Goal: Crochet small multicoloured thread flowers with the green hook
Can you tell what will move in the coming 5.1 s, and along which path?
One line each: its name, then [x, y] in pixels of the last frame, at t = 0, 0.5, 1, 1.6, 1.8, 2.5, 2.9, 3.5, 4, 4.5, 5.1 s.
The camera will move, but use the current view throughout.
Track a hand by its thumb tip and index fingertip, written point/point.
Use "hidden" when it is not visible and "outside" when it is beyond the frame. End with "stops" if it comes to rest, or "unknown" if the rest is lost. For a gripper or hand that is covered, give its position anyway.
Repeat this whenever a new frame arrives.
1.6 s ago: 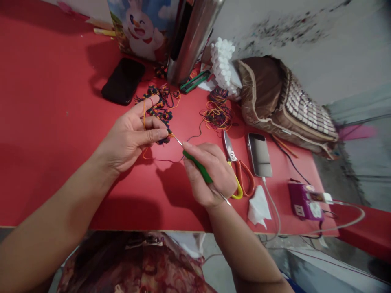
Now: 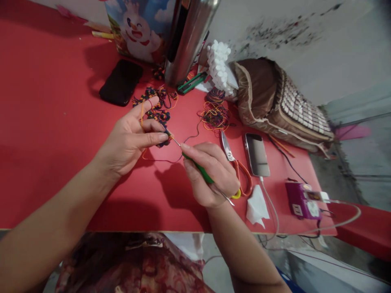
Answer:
green crochet hook: [202, 171] [202, 173] [201, 171] [203, 172] [203, 172] [202, 170] [200, 167] [207, 165] [233, 152] [226, 152] [207, 157]
multicoloured crochet flower with working thread: [165, 138] [162, 138] [163, 138] [164, 137] [165, 137] [170, 142] [172, 142] [180, 146] [203, 148] [196, 143] [179, 148]
left hand: [172, 136]/[161, 98] [169, 135]/[156, 94] [167, 136]/[158, 103] [172, 135]/[161, 104] [171, 135]/[162, 106] [178, 139]/[163, 101] [179, 138]/[160, 97] [197, 145]/[163, 93] [187, 141]/[185, 137] [185, 112]/[187, 119] [180, 142]/[182, 116]
right hand: [187, 160]/[176, 149] [185, 161]/[175, 150] [186, 161]/[175, 148] [187, 161]/[177, 148] [186, 161]/[177, 148] [186, 160]/[177, 145] [184, 158]/[179, 140] [189, 152]/[186, 135] [221, 143]/[205, 133] [212, 143]/[207, 132] [193, 153]/[187, 142]

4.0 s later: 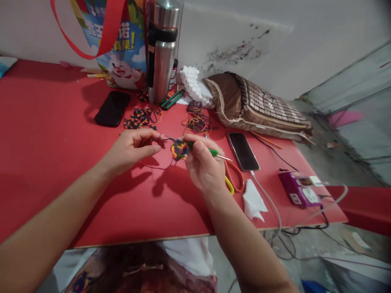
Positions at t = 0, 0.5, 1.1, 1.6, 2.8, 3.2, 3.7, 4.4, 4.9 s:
green crochet hook: [202, 149] [197, 150] [182, 157] [192, 150] [182, 158] [181, 152] [178, 150] [175, 149] [174, 158]
multicoloured crochet flower with working thread: [179, 150] [173, 146] [160, 153] [188, 152] [162, 153] [162, 150] [161, 151] [157, 147] [153, 148]
left hand: [167, 146]/[165, 143] [158, 124]/[164, 129] [159, 148]/[160, 127] [163, 153]/[156, 162] [166, 150]/[157, 123] [165, 147]/[153, 121] [163, 147]/[151, 117] [160, 143]/[145, 117] [160, 143]/[142, 117]
right hand: [191, 143]/[178, 138] [186, 145]/[178, 137] [172, 155]/[164, 147] [192, 147]/[185, 145] [173, 153]/[162, 143] [172, 148]/[165, 142] [175, 139]/[165, 138] [171, 145]/[165, 141] [163, 162]/[157, 150]

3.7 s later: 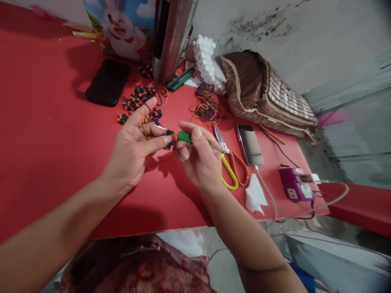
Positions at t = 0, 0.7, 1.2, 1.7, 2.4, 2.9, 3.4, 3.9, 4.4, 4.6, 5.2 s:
green crochet hook: [193, 139] [191, 138] [193, 150] [191, 140] [188, 140] [184, 157] [185, 152] [188, 150] [189, 149] [190, 148] [192, 152]
multicoloured crochet flower with working thread: [170, 139] [166, 134] [162, 136] [167, 136] [162, 136] [165, 143] [163, 138] [162, 136] [160, 135] stops
left hand: [175, 135]/[161, 96] [171, 130]/[152, 94] [173, 130]/[151, 94] [168, 132]/[152, 101] [164, 131]/[148, 107] [172, 135]/[152, 107] [165, 131]/[149, 103] [164, 130]/[148, 104] [162, 129]/[149, 105] stops
right hand: [193, 126]/[177, 124] [187, 133]/[177, 128] [176, 153]/[172, 139] [191, 129]/[181, 126] [185, 132]/[174, 126] [170, 147]/[159, 137] [172, 148]/[168, 133] [176, 146]/[171, 133] [179, 142]/[174, 133] [181, 141]/[174, 132] [181, 145]/[171, 132]

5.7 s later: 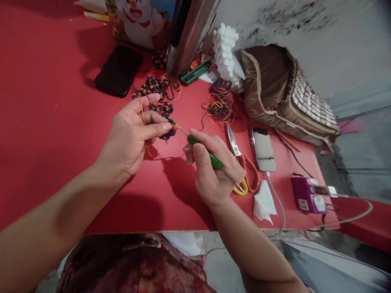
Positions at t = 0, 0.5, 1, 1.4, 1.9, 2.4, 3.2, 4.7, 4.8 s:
green crochet hook: [208, 154] [205, 158] [202, 163] [200, 164] [199, 165] [201, 165] [207, 158] [208, 164] [210, 155]
left hand: [168, 125]/[160, 99] [169, 124]/[159, 97] [168, 123]/[159, 97] [168, 124]/[159, 99] [168, 123]/[159, 99] [170, 124]/[160, 100] [170, 125]/[162, 101] [172, 127]/[163, 92] [174, 129]/[165, 90]
right hand: [195, 146]/[186, 131] [191, 148]/[180, 134] [185, 149]/[176, 139] [186, 150]/[175, 142] [185, 152]/[174, 144] [188, 155]/[175, 144] [193, 151]/[186, 135] [193, 154]/[181, 141] [197, 149]/[191, 136]

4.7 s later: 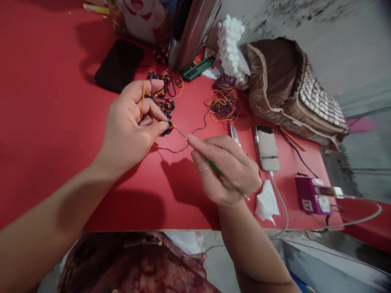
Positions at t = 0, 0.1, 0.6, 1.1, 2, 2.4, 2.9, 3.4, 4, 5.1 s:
green crochet hook: [211, 163] [213, 154] [210, 138] [213, 147] [209, 163] [216, 143] [215, 148] [219, 145] [222, 146] [219, 150]
multicoloured crochet flower with working thread: [167, 128] [168, 128] [168, 127] [165, 127] [165, 125] [167, 124] [165, 122] [166, 125] [167, 126] [161, 133]
left hand: [173, 124]/[164, 88] [176, 126]/[166, 86] [174, 122]/[166, 88] [175, 124]/[167, 86] [170, 121]/[167, 84] [173, 121]/[171, 82] [169, 117]/[172, 68] [170, 123]/[176, 77] [172, 127]/[175, 83] [170, 141]/[195, 90]
right hand: [195, 153]/[183, 139] [199, 147]/[193, 134] [203, 133]/[194, 129] [202, 140]/[194, 131] [194, 152]/[181, 139] [204, 139]/[200, 124] [201, 141]/[195, 129] [206, 140]/[204, 129] [207, 142]/[208, 130] [201, 144]/[201, 135]

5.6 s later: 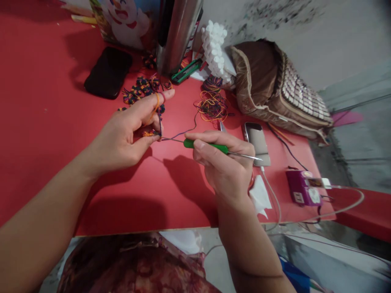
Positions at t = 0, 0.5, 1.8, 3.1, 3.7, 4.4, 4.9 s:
green crochet hook: [208, 147] [200, 141] [194, 139] [208, 147] [199, 142] [198, 154] [192, 142]
multicoloured crochet flower with working thread: [152, 135] [154, 136] [161, 139] [170, 143] [166, 143] [172, 160] [168, 149]
left hand: [162, 138]/[181, 96] [160, 135]/[187, 101] [172, 136]/[173, 101] [181, 140]/[171, 98] [176, 136]/[172, 99] [187, 160]/[215, 116] [179, 146]/[183, 105]
right hand: [192, 140]/[190, 136] [197, 138]/[193, 135] [193, 133]/[187, 129] [190, 138]/[187, 138] [193, 128]/[184, 130] [190, 121]/[187, 160] [189, 125]/[185, 139]

